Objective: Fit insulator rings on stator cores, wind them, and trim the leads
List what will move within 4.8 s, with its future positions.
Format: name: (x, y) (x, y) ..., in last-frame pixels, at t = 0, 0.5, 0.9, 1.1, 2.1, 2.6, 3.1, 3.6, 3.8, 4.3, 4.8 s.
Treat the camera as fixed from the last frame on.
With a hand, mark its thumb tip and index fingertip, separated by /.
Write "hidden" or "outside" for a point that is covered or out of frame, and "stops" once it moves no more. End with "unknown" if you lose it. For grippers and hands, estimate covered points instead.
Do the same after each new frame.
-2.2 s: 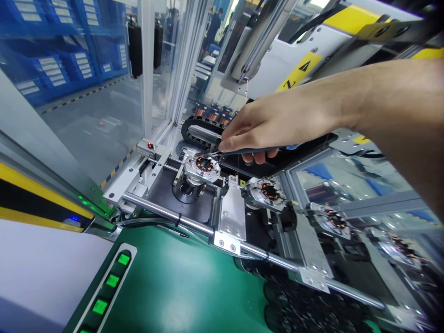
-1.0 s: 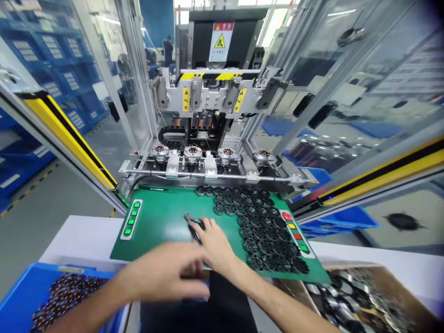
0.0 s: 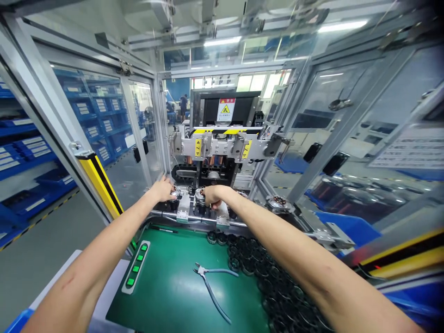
copper-wound stator: (172, 190) (171, 189) (171, 190) (167, 178) (169, 263) stops
copper-wound stator: (203, 192) (201, 194) (201, 194) (203, 188) (182, 266) stops
copper-wound stator: hidden hidden hidden hidden (236, 193) (238, 195) (237, 192) (240, 190) (183, 253) (162, 285) (162, 285)
copper-wound stator: (279, 202) (279, 202) (279, 202) (279, 202) (276, 201) (274, 201) (272, 219) (190, 308) (189, 289) stops
stator core with black insulator: hidden hidden hidden hidden hidden hidden hidden hidden hidden (253, 267) (298, 323)
left hand: (176, 198)/(173, 191) (175, 199)/(173, 191) (176, 200)/(174, 192) (174, 184)/(171, 179) (239, 199)/(239, 182) (243, 202)/(238, 195) (245, 203)/(240, 193) (251, 199)/(235, 200) (197, 260)/(184, 261) (219, 279)/(214, 268) (249, 283)/(245, 281)
right hand: (201, 211)/(204, 207) (201, 211)/(204, 206) (201, 210)/(204, 206) (201, 201)/(204, 196) unknown

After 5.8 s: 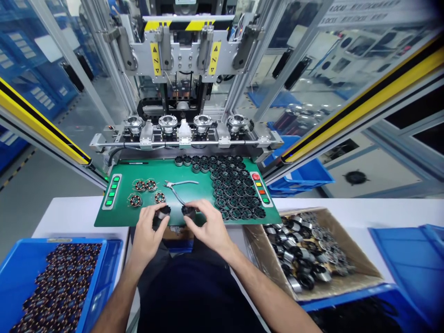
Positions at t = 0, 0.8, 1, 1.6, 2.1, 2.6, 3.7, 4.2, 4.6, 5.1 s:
stator core with black insulator: (162, 215) (132, 148) (125, 109) (132, 117) (133, 120) (137, 125) (133, 117) stops
stator core with black insulator: (189, 211) (183, 136) (170, 108) (169, 116) (168, 117) hidden (168, 117) stops
stator core with black insulator: hidden hidden hidden hidden hidden hidden (166, 182) (157, 214) (158, 217) (158, 220)
stator core with black insulator: hidden hidden hidden hidden hidden hidden (195, 184) (191, 211) (185, 217) (188, 210)
left hand: (167, 216)/(166, 205) (138, 154)/(135, 143) (130, 119)/(127, 107) (133, 125)/(134, 116) (136, 129)/(137, 114) (138, 130)/(135, 115) (178, 185)/(169, 174) (167, 212)/(160, 204) (165, 218)/(162, 210) (165, 220)/(164, 212)
right hand: (186, 216)/(185, 205) (179, 145)/(175, 135) (171, 116)/(167, 106) (169, 123)/(166, 114) (163, 125)/(167, 114) unknown

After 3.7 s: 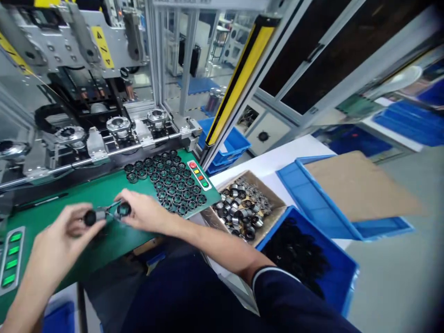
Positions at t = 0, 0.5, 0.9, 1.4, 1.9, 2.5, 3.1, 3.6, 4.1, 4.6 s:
stator core with black insulator: (94, 217) (99, 257) (102, 261) (96, 269) (107, 263) (109, 115) (116, 119) (123, 127) (118, 126) (118, 126)
stator core with black insulator: (123, 210) (134, 238) (132, 245) (132, 238) (131, 244) (158, 105) (157, 109) (156, 120) stops
left hand: (103, 219)/(92, 208) (105, 254)/(96, 246) (106, 261)/(100, 252) (98, 270)/(96, 259) (109, 264)/(104, 254) (115, 126)/(106, 110) (125, 115)/(108, 114) (125, 133)/(120, 114) (21, 145)/(0, 134) (120, 172)/(91, 141)
right hand: (121, 217)/(116, 206) (127, 251)/(123, 236) (126, 255)/(121, 242) (126, 249)/(119, 236) (125, 256)/(120, 244) (154, 112)/(152, 102) (149, 107)/(165, 108) (153, 125)/(150, 111) (161, 129)/(150, 112) (120, 138)/(104, 119)

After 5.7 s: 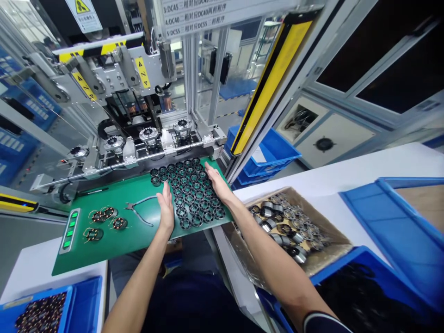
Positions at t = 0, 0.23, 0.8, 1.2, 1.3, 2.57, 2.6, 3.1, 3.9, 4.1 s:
copper-wound stator: (94, 234) (94, 234) (94, 234) (94, 234) (94, 234) (138, 294) (143, 296) (149, 306) (163, 290) (163, 297)
left hand: (154, 194)/(165, 180) (158, 190)/(167, 178) (161, 190)/(166, 178) (158, 210)/(165, 190) (155, 216)/(160, 195) (136, 290)/(115, 271) (142, 295)/(123, 274) (134, 315)/(138, 322) (152, 297)/(153, 292) (152, 283)/(161, 285)
right hand: (198, 172)/(197, 166) (199, 173)/(197, 168) (197, 173)/(196, 167) (215, 180)/(207, 167) (219, 182)/(212, 168) unknown

